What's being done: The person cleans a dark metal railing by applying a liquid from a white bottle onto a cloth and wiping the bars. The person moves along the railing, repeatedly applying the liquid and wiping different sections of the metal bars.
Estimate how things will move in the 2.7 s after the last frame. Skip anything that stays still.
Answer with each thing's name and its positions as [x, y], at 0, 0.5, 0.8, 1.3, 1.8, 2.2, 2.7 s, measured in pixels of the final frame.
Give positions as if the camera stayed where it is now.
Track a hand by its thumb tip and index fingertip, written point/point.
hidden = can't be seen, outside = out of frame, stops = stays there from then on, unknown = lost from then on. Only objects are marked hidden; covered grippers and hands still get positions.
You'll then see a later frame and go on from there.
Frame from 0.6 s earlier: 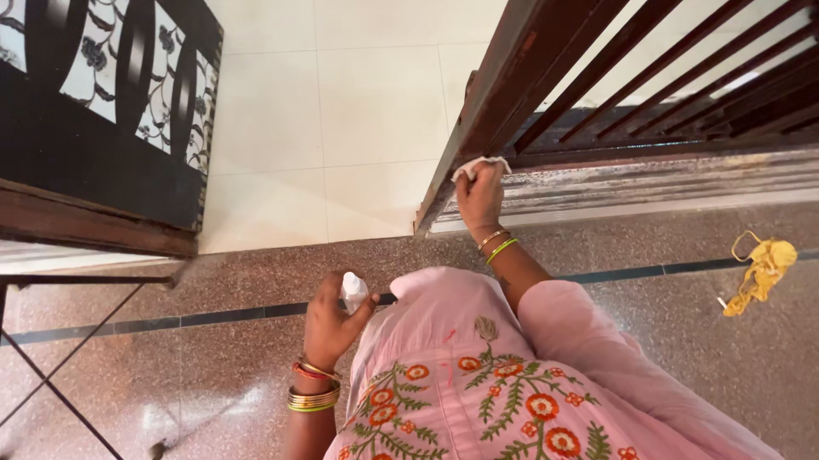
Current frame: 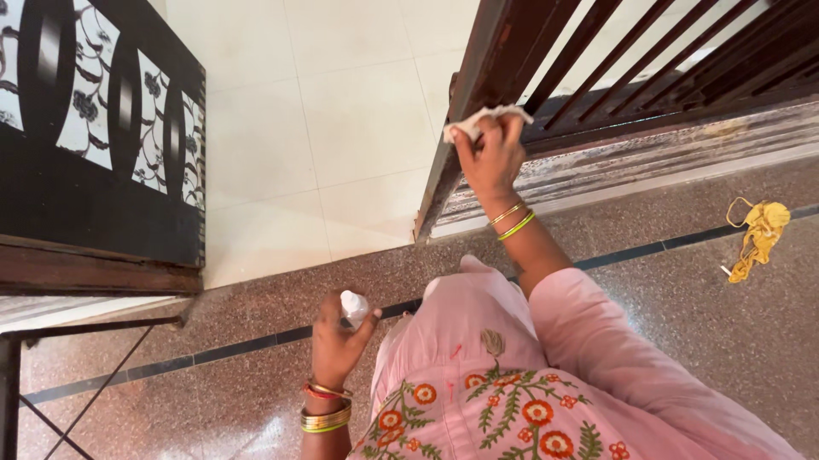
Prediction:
small white bottle: [354, 308] [358, 307] [360, 312] [338, 310] [290, 333] [310, 311] [320, 303]
white cleaning cloth: [485, 119] [471, 116] [464, 115] [452, 113] [412, 167] [454, 150] [468, 157]
left hand: [376, 310]/[360, 294] [382, 304]/[363, 289] [383, 308]/[363, 292] [361, 310]/[343, 291] [313, 332]/[296, 314] [331, 317]/[310, 292] [337, 310]/[315, 285]

